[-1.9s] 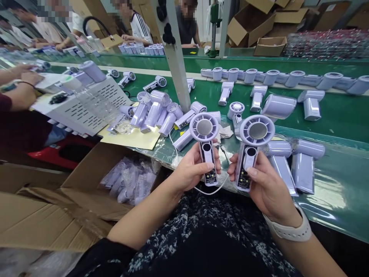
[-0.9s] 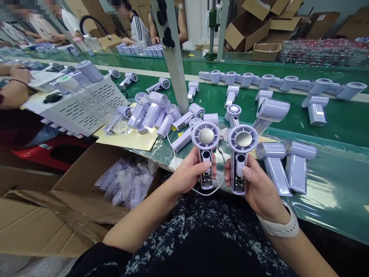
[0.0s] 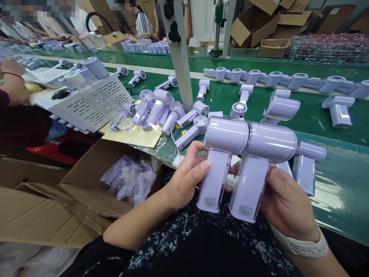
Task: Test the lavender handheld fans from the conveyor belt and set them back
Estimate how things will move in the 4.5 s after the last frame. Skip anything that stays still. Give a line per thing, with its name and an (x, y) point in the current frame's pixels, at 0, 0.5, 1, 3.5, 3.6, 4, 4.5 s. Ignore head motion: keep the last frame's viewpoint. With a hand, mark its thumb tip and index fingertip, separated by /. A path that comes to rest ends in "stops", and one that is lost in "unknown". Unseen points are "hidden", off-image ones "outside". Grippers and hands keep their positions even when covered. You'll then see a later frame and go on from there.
lavender handheld fan: (219, 160) (215, 157) (225, 163) outside outside hidden hidden
lavender handheld fan: (259, 168) (252, 169) (255, 167) outside hidden hidden hidden
lavender handheld fan: (339, 112) (339, 112) (339, 112) outside (332, 103) outside (195, 129)
lavender handheld fan: (281, 94) (281, 94) (281, 94) (281, 94) outside hidden (188, 144)
white charging cable: (175, 146) (175, 146) (175, 146) (175, 146) (175, 146) (175, 146) (215, 192)
left hand: (213, 161)/(213, 149) (215, 156)/(225, 155) (221, 169)/(219, 158) unknown
right hand: (264, 161)/(246, 160) (259, 155)/(244, 167) (258, 155)/(248, 152) (340, 114)/(348, 113) (311, 114)/(320, 113) (365, 107)/outside (223, 151)/(225, 166)

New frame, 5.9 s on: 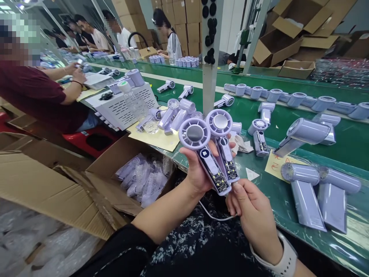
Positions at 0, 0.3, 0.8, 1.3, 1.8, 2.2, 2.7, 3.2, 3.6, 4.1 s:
lavender handheld fan: (224, 142) (229, 143) (224, 141) (274, 167) (281, 171) (277, 172) (277, 183) (276, 177) (277, 178) (285, 182)
lavender handheld fan: (205, 154) (209, 158) (209, 148) (215, 143) (234, 159) (233, 160) (230, 166) (232, 164) (231, 164) (247, 174)
white charging cable: (218, 219) (219, 220) (239, 203) (250, 201) stops
left hand: (183, 145)/(216, 158) (186, 156)/(222, 164) (205, 152)/(223, 149) (216, 148)/(224, 139) (248, 183)/(242, 162) (246, 186)/(241, 162) (244, 181)/(241, 167) (246, 176)/(239, 167) (247, 177)/(235, 163) (251, 175)/(245, 164)
right hand: (233, 180)/(233, 202) (237, 180)/(235, 202) (265, 168)/(259, 172) (272, 171)/(266, 160) (273, 181)/(267, 171) (271, 185)/(265, 175) (273, 188)/(264, 180) (274, 184)/(265, 177) (279, 180)/(267, 180) (296, 177)/(280, 178)

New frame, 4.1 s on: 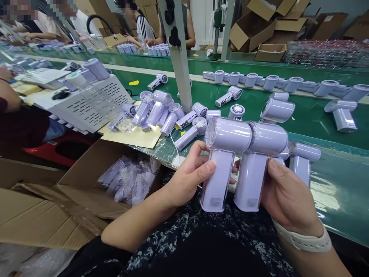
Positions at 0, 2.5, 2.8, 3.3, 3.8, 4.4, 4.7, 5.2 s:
lavender handheld fan: (258, 162) (276, 165) (264, 181) outside outside hidden hidden hidden
lavender handheld fan: (222, 160) hidden (281, 167) outside outside outside outside hidden
lavender handheld fan: (342, 115) (342, 115) (342, 115) (342, 115) outside outside outside (319, 103)
lavender handheld fan: (279, 97) (279, 97) (279, 97) (279, 97) (279, 97) (279, 97) outside (270, 127)
right hand: (264, 156)/(250, 159) (273, 176)/(298, 135) (242, 209)/(263, 140) outside (330, 116)/(339, 116) (310, 114)/(320, 112) (308, 115)/(318, 112) (275, 165)/(303, 138)

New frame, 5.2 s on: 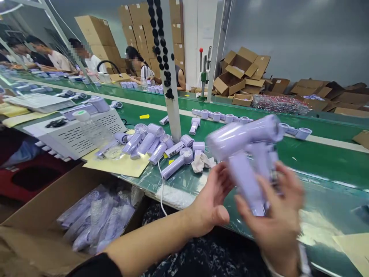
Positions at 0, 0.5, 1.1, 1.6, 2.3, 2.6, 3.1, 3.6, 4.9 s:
lavender handheld fan: (266, 146) (181, 169) (183, 166) (177, 167) (174, 168) (172, 173) (179, 165) (203, 173) (210, 189)
lavender handheld fan: (239, 162) (166, 173) (166, 175) (160, 175) (155, 178) (151, 187) (162, 174) (172, 202) (181, 184)
white charging cable: (162, 204) (186, 243) (176, 242) (167, 247) (169, 247) (167, 250) (184, 233) (192, 219) (192, 219)
left hand: (221, 199)/(226, 163) (165, 172)/(177, 170) (145, 165)/(176, 174) (140, 170)/(175, 177) (135, 165)/(167, 179) (127, 183)/(169, 187) (147, 173)/(179, 166) (175, 207)/(183, 181) (189, 202)/(190, 184)
right hand: (241, 194)/(254, 172) (209, 184)/(209, 187) (184, 211)/(187, 222) (183, 204)/(185, 221) (182, 212)/(181, 225) (187, 202)/(190, 223) (202, 188)/(199, 199) (199, 200)/(198, 189) (209, 201)/(207, 194)

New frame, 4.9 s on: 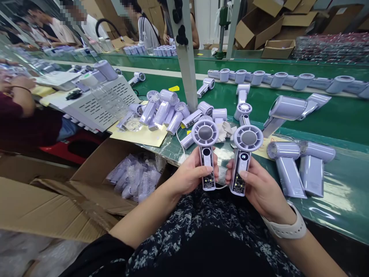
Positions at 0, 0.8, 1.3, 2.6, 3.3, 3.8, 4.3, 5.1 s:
lavender handheld fan: (244, 156) (246, 158) (248, 160) (246, 164) (249, 159) (254, 155) (265, 168) (280, 171)
lavender handheld fan: (206, 150) (212, 151) (212, 154) (212, 154) (212, 150) (213, 152) (226, 160) (228, 162)
left hand: (216, 169)/(213, 151) (219, 162)/(217, 157) (220, 164)/(218, 158) (222, 168)/(217, 158) (222, 166)/(215, 154) (224, 164)/(217, 154) (219, 153)/(216, 153) (231, 170)/(229, 149)
right hand: (237, 169)/(233, 162) (242, 164)/(236, 162) (244, 165)/(237, 164) (246, 163)/(239, 163) (246, 160)/(244, 158) (249, 156)/(248, 153) (267, 167)/(253, 168) (285, 155)/(267, 151)

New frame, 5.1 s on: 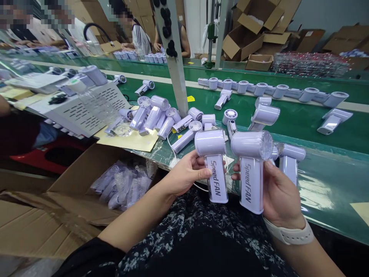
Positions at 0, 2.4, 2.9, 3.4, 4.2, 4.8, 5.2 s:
lavender handheld fan: (252, 168) (361, 153) outside outside hidden hidden hidden
lavender handheld fan: (214, 163) (321, 149) outside outside outside hidden hidden
lavender handheld fan: (333, 121) (333, 121) (360, 117) (304, 109) (187, 145) (182, 136) (184, 137)
lavender handheld fan: (262, 102) (262, 102) (262, 102) (344, 52) (180, 152) (187, 147) (188, 150)
white charging cable: (202, 188) (202, 188) (202, 188) (202, 188) (202, 188) (204, 204) (201, 214)
left hand: (216, 170)/(216, 151) (233, 166)/(229, 145) unknown
right hand: (261, 155)/(247, 152) (322, 162)/(361, 147) (328, 127)/(335, 124) (287, 119)/(293, 118) (205, 179)/(201, 178) (200, 178)/(202, 187) (195, 175)/(196, 189)

